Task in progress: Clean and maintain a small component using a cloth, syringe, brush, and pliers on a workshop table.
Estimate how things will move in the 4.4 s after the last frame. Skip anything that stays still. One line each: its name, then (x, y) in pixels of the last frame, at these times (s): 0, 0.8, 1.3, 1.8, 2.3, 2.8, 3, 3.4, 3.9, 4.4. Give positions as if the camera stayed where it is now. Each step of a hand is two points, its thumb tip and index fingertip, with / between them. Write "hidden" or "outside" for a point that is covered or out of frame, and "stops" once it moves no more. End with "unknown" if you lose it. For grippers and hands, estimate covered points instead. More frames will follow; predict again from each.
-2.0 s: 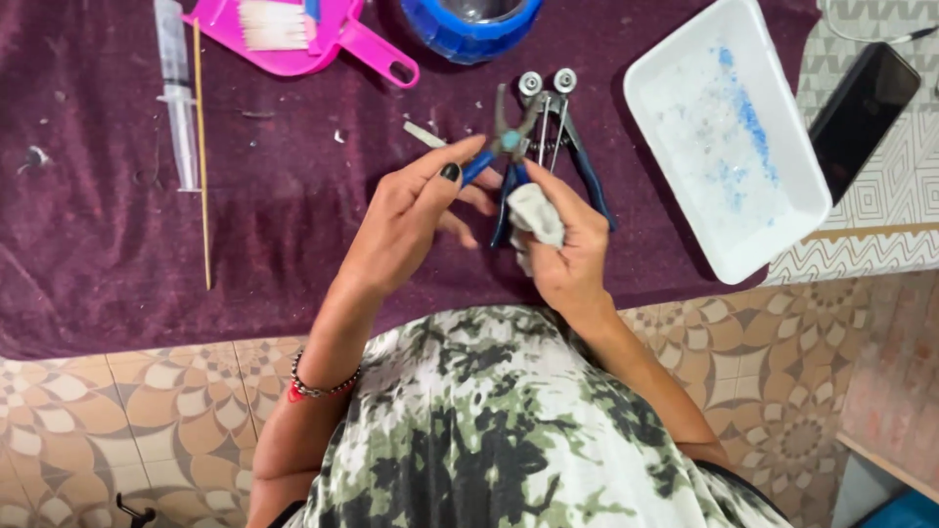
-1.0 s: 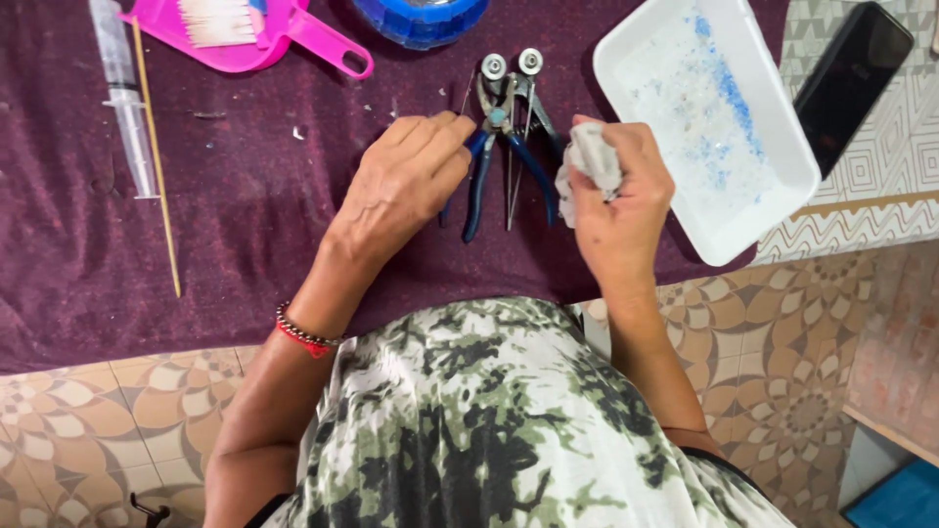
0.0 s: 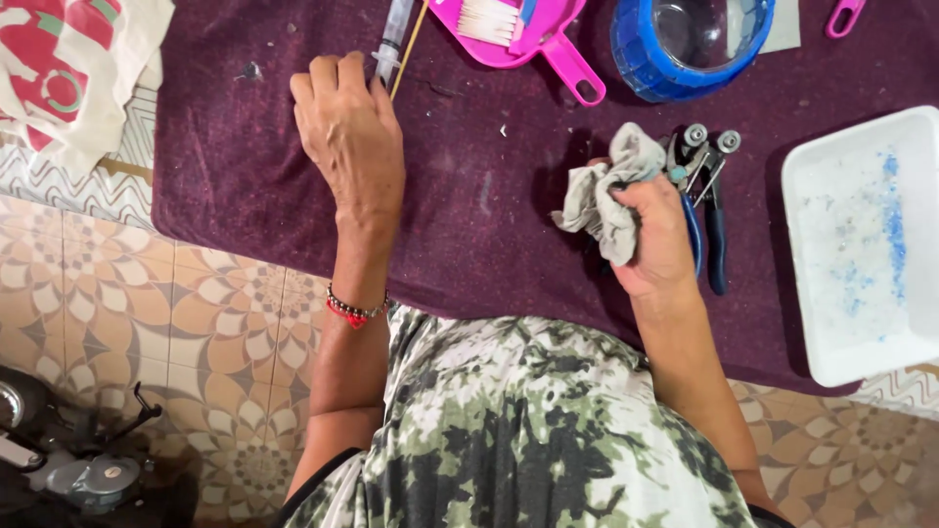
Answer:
grey cleaning cloth: (609, 194) (669, 129) (683, 137) (730, 137) (639, 165) stops
clear plastic syringe: (389, 51) (574, 103) (665, 98) (660, 165) (580, 146) (576, 148) (576, 148) (573, 151) (563, 143) (529, 136)
thin syringe needle: hidden (652, 10) (660, 49) (669, 87) (677, 125) (672, 139) (669, 143) (664, 150) (687, 142) (685, 124)
left hand: (374, 81)/(358, 57) (550, 153)/(550, 112) (589, 199)/(586, 149) (627, 218)/(631, 202) (559, 166)/(547, 151) (528, 151)/(544, 150) (528, 147)/(545, 151) (530, 150)/(544, 156) (538, 136)/(529, 138) (600, 182)/(576, 167)
right hand: (615, 194)/(610, 156) (668, 118)/(652, 67) (667, 136)/(727, 83) (713, 119)/(724, 62) (711, 148)/(706, 123) (664, 144)/(660, 143) (658, 145)/(653, 142) (659, 152)/(654, 152) (714, 150)/(711, 141) (695, 159)/(700, 157)

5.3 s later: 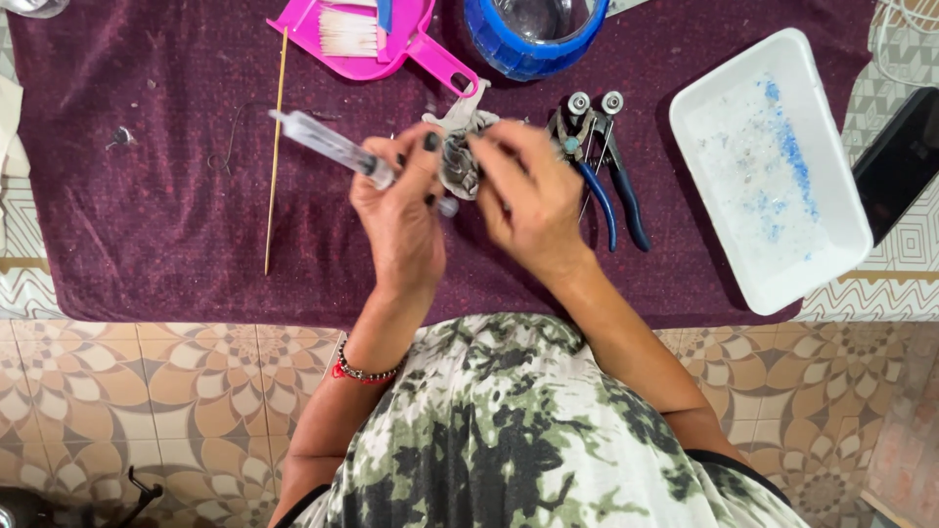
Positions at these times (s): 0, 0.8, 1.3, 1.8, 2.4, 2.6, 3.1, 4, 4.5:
grey cleaning cloth: (464, 139) (496, 146) (498, 142) (499, 159) (494, 164) (496, 164) (539, 129) (483, 172) (483, 172)
clear plastic syringe: (352, 155) (333, 171) (320, 180) (359, 212) (380, 196) (379, 191) (353, 191) (367, 145) (427, 145)
thin syringe needle: hidden (424, 107) (405, 109) hidden hidden hidden hidden hidden hidden
left hand: (433, 134)/(404, 169) (414, 143)/(377, 186) (392, 141)/(371, 193) (434, 149)/(409, 217) (464, 168)/(423, 221) (464, 170)/(421, 220) (445, 182)/(408, 222) (463, 153)/(412, 181) (465, 163)/(435, 166)
right hand: (491, 160)/(469, 138) (538, 132)/(546, 124) (573, 151)/(568, 101) (501, 159)/(483, 134) (467, 165)/(474, 154) (468, 174)/(473, 159) (507, 136)/(504, 126) (480, 154)/(476, 140) (526, 95)/(518, 79)

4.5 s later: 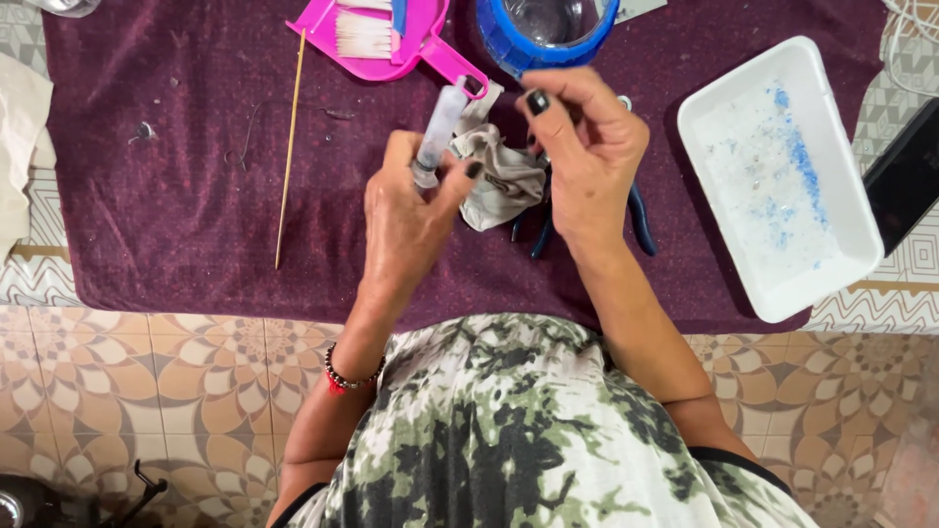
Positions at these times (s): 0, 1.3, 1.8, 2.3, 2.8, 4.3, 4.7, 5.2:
clear plastic syringe: (436, 144) (457, 133) (458, 134) (456, 134) stops
thin syringe needle: hidden (529, 105) (522, 109) (517, 110) (516, 108) (513, 101) stops
left hand: (472, 162)/(443, 165) (445, 146)/(437, 129) (443, 147)/(440, 131) (441, 147)/(438, 131) (441, 147)/(438, 130) (437, 148)/(435, 131) stops
right hand: (533, 95)/(526, 80) (553, 100)/(575, 71) (538, 101)/(564, 70) (533, 100)/(560, 69) (533, 99)/(560, 70) (542, 118)/(527, 80) (539, 116)/(519, 86) (531, 117)/(512, 87)

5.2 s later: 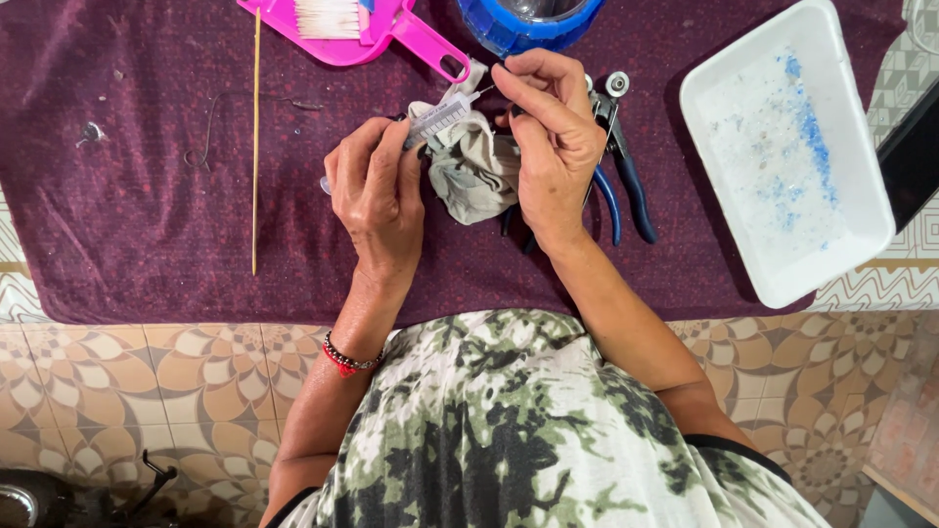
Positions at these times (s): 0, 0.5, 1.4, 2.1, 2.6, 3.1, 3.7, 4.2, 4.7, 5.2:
grey cleaning cloth: (471, 167) (471, 167) (471, 167) (471, 167) (463, 171) (442, 132) (456, 125) (466, 149) (447, 160) (445, 146)
clear plastic syringe: (428, 123) (427, 123) (428, 124) (428, 123) (420, 114) (419, 87) (443, 145) (411, 98) (443, 95) (460, 76)
thin syringe needle: (486, 89) (483, 90) (480, 91) hidden hidden (422, 6) hidden hidden outside outside
left hand: (408, 142)/(405, 124) (407, 143)/(403, 124) (408, 143)/(403, 125) (407, 143)/(404, 125) (404, 144)/(392, 118) (424, 177)/(399, 122) (441, 197)/(439, 156) (395, 158)/(377, 98) (417, 163)/(360, 120) (428, 161)/(395, 132)
right hand: (515, 106)/(492, 75) (511, 109)/(490, 73) (507, 110)/(483, 79) (497, 109)/(475, 83) (469, 130)/(492, 126) (466, 152)/(444, 106) (482, 74)/(447, 104) (485, 103)/(457, 124) (445, 151)/(445, 148) (443, 137)/(437, 130)

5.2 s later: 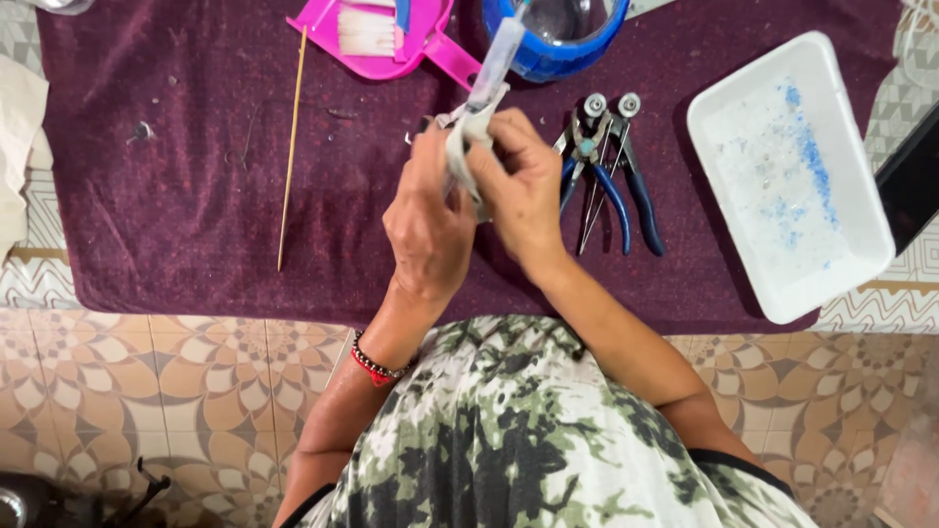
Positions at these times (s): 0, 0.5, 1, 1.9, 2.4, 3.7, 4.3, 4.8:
grey cleaning cloth: (469, 147) (471, 148) (475, 151) (469, 178) (470, 173) (541, 147) (528, 131) (538, 163)
clear plastic syringe: (486, 85) (475, 82) (493, 97) (624, 143) (643, 147) stops
thin syringe needle: (524, 7) hidden hidden (651, 67) (667, 82) stops
left hand: (451, 163)/(424, 134) (468, 185)/(462, 149) (475, 208)/(470, 195) (590, 214)/(568, 217) (630, 198)/(562, 117) (274, 99)/(263, 87) (371, 31)/(391, 33) (357, 59)/(362, 15)
right hand: (468, 140)/(461, 134) (486, 131)/(465, 125) (485, 162)/(484, 195) (392, 251)/(392, 241) (403, 246)/(400, 233) (567, 122)/(548, 125) (509, 138)/(522, 110) unknown

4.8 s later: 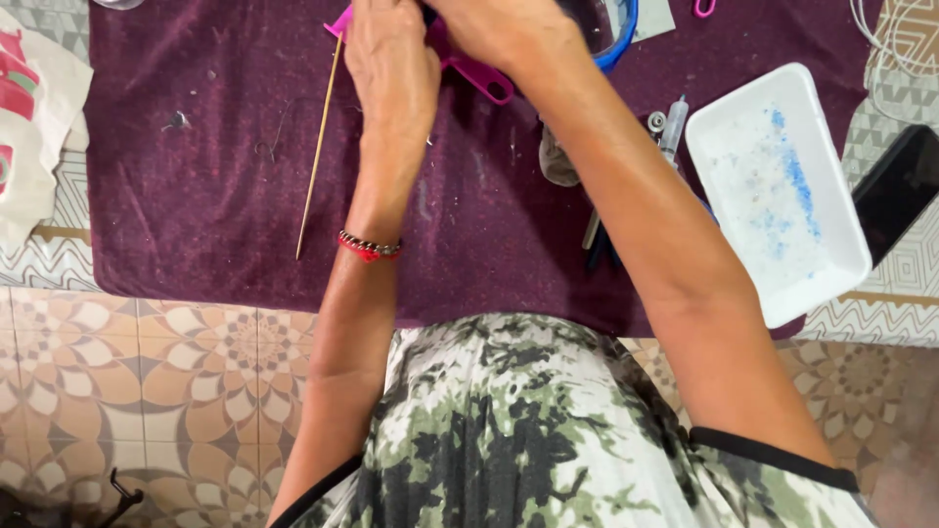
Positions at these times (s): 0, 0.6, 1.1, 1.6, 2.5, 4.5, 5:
pink dustpan: (440, 41) (440, 41) (407, 34) (419, 100) (454, 191) (480, 183) (470, 182)
pair of small pink and blue brushes: hidden (457, 38) (556, 102) (585, 129) (518, 131) (505, 44) (470, 116)
left hand: (395, 52)/(405, 11) (444, 93)/(431, 89) (488, 49)/(479, 31) (398, 192)/(390, 167) (422, 251)/(428, 214) (450, 247)/(438, 218) (449, 241)/(435, 213)

